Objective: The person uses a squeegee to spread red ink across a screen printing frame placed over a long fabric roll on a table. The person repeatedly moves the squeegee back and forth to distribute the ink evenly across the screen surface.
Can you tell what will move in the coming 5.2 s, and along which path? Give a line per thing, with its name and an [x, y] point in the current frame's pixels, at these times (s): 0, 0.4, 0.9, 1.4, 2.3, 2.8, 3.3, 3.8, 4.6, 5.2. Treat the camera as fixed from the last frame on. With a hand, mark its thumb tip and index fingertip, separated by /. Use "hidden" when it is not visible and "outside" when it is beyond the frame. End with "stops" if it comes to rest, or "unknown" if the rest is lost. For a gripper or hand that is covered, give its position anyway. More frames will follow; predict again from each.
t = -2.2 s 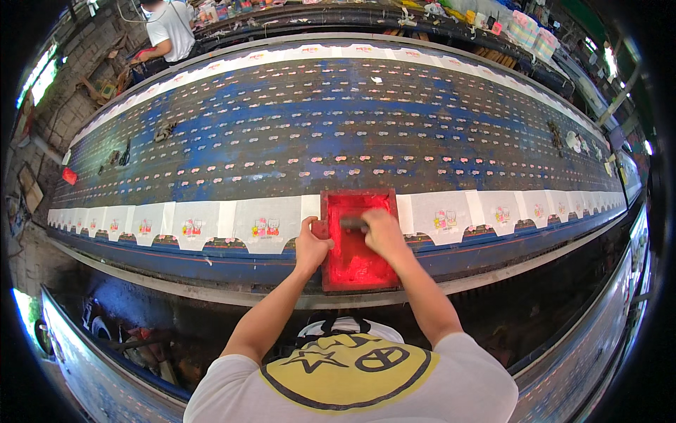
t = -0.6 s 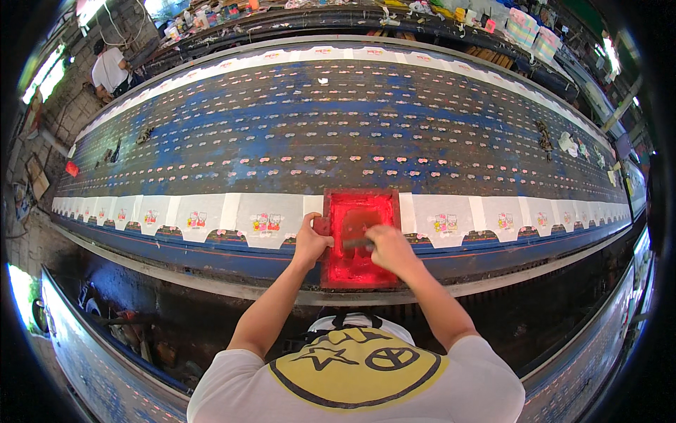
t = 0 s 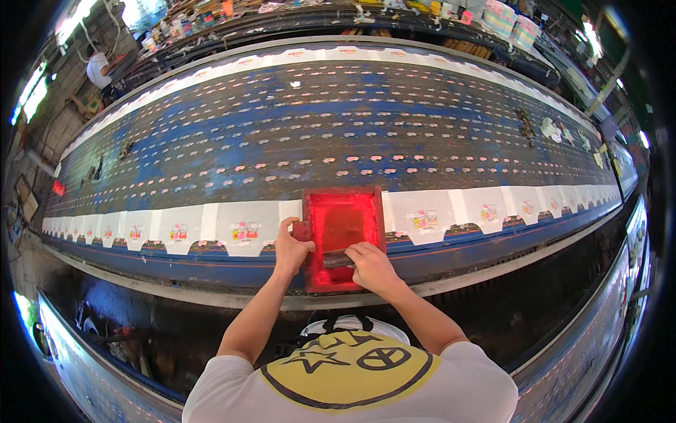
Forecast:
red-inked wooden screen printing frame: [344, 239] [414, 230] [425, 232] [423, 234] [451, 226] [485, 224] [483, 224] [485, 223] [485, 224] [523, 213]
small dark wooden squeegee: [340, 259] [416, 249] [428, 250] [429, 255] [457, 244] [493, 237] [493, 229] [493, 218] [492, 235] [530, 223]
left hand: [315, 246]/[298, 220] [388, 237]/[370, 213] [401, 238]/[384, 215] [400, 239]/[384, 215] [431, 237]/[411, 213] [469, 231]/[454, 210] [467, 229]/[452, 209] [469, 228]/[454, 210] [469, 228]/[453, 209] [512, 218]/[499, 200]
right hand: [358, 267]/[350, 254] [432, 254]/[424, 241] [441, 257]/[436, 245] [444, 255]/[438, 246] [471, 250]/[465, 239] [500, 242]/[498, 232] [499, 231]/[498, 222] [494, 231]/[499, 229] [500, 241]/[497, 231] [537, 227]/[534, 218]

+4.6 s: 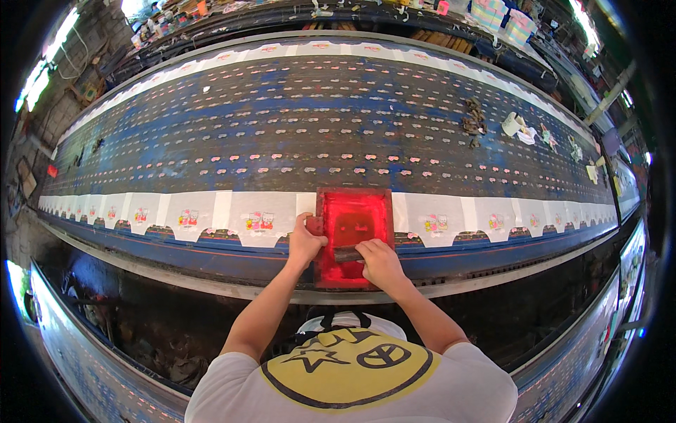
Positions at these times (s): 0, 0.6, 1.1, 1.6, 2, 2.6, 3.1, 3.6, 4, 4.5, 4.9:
red-inked wooden screen printing frame: [355, 238] [430, 232] [431, 237] [430, 236] [438, 234] [491, 232] [489, 233] [490, 233] [508, 226] [527, 229] [527, 230]
small dark wooden squeegee: [351, 254] [431, 247] [435, 252] [430, 212] [442, 247] [496, 242] [496, 247] [492, 235] [514, 238] [534, 238] [535, 240]
left hand: [325, 239]/[309, 215] [403, 236]/[387, 211] [407, 240]/[391, 217] [406, 241]/[392, 218] [417, 240]/[398, 216] [475, 238]/[461, 217] [474, 238]/[461, 218] [475, 238]/[463, 217] [497, 232]/[483, 211] [517, 234]/[507, 215] [517, 234]/[508, 216]
right hand: [364, 263]/[359, 251] [444, 253]/[440, 241] [444, 258]/[441, 246] [439, 220]/[436, 211] [454, 252]/[450, 242] [501, 248]/[500, 238] [503, 252]/[501, 244] [498, 240]/[497, 233] [521, 243]/[519, 233] [539, 243]/[538, 235] [539, 243]/[538, 237]

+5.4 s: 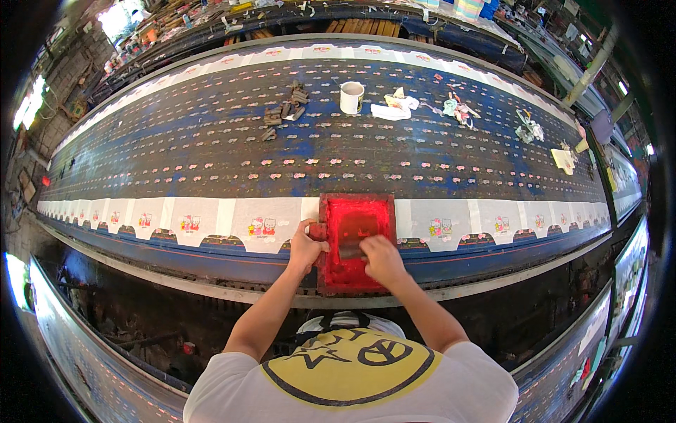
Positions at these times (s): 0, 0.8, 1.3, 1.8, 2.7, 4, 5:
red-inked wooden screen printing frame: [357, 244] [438, 240] [437, 241] [437, 241] [497, 236] [498, 237] [532, 231]
small dark wooden squeegee: [355, 251] [442, 253] [441, 255] [437, 215] [501, 246] [507, 248] [542, 241]
left hand: [328, 248]/[316, 223] [413, 246]/[398, 220] [414, 246]/[400, 222] [415, 246]/[402, 222] [482, 241]/[468, 219] [484, 240]/[471, 219] [523, 236]/[512, 219]
right hand: [368, 259]/[363, 247] [450, 260]/[449, 250] [451, 263]/[448, 251] [443, 222]/[443, 214] [507, 252]/[506, 242] [513, 254]/[512, 245] [545, 246]/[545, 239]

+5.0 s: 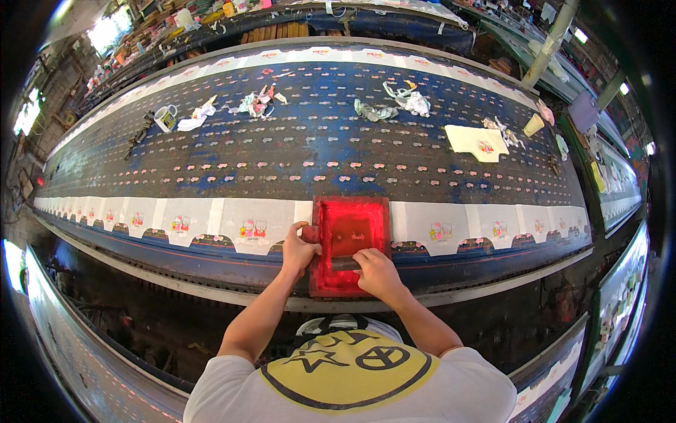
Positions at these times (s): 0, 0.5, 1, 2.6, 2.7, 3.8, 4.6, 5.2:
red-inked wooden screen printing frame: [351, 246] [351, 247] [352, 247] [439, 248] [439, 248] [494, 241] [492, 241] [521, 233]
small dark wooden squeegee: [348, 263] [349, 241] [350, 264] [439, 217] [438, 219] [503, 255] [496, 232] [530, 243]
left hand: [320, 251]/[306, 226] [319, 251]/[306, 226] [321, 250]/[307, 224] [416, 252]/[401, 230] [416, 252]/[401, 230] [480, 246]/[466, 225] [477, 245]/[464, 226] [510, 239]/[499, 220]
right hand: [358, 272]/[357, 261] [359, 247]/[358, 238] [362, 276]/[358, 261] [445, 227]/[444, 220] [445, 226]/[444, 218] [509, 259]/[508, 250] [501, 238]/[501, 229] [534, 248]/[534, 238]

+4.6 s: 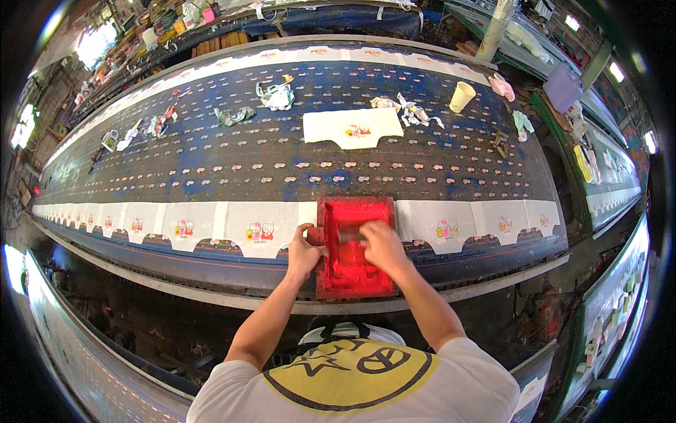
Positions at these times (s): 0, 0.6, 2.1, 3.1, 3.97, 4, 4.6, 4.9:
red-inked wooden screen printing frame: [357, 247] [411, 238] [443, 243] [501, 236] [501, 239] [500, 239] [521, 229] [538, 229]
small dark wooden squeegee: [355, 236] [414, 254] [446, 243] [509, 246] [503, 216] [503, 217] [528, 243] [546, 239]
left hand: [326, 251]/[312, 227] [383, 247]/[366, 220] [419, 247]/[404, 225] [488, 240]/[473, 221] [487, 243]/[475, 224] [487, 243]/[475, 224] [511, 235]/[497, 214] [530, 234]/[519, 217]
right hand: [363, 244]/[363, 233] [424, 261]/[423, 248] [453, 248]/[452, 238] [513, 251]/[513, 241] [508, 224]/[507, 217] [507, 222]/[506, 215] [532, 248]/[533, 239] [550, 244]/[550, 236]

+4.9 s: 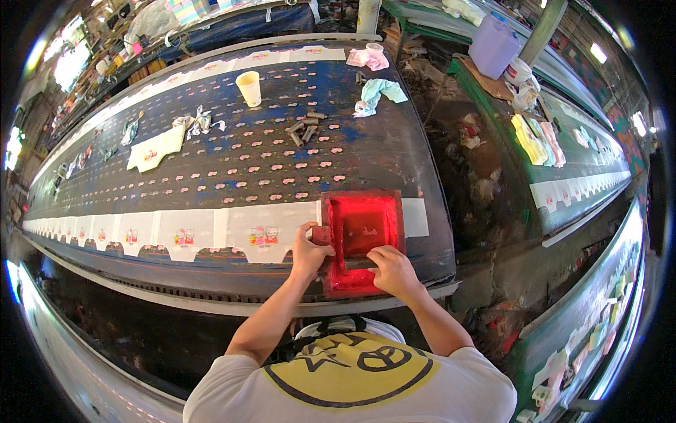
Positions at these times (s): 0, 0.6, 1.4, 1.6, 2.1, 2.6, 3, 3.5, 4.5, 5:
red-inked wooden screen printing frame: [362, 243] [373, 243] [374, 244] [375, 243] [367, 238] [254, 283] [200, 362] [215, 413] outside outside
small dark wooden squeegee: [361, 262] [378, 264] [371, 217] [370, 219] [375, 277] [290, 314] [240, 370] [233, 397] outside outside
left hand: [333, 251]/[316, 225] [343, 249]/[329, 226] [345, 250]/[331, 226] [348, 249]/[333, 224] [337, 251]/[317, 225] [241, 314]/[209, 298] [211, 391]/[190, 392] outside outside outside
right hand: [373, 270]/[371, 257] [390, 272]/[386, 258] [380, 223]/[379, 212] [377, 225]/[375, 214] [383, 298]/[380, 278] [297, 256]/[291, 248] [208, 324]/[202, 319] [189, 378]/[186, 380] outside outside

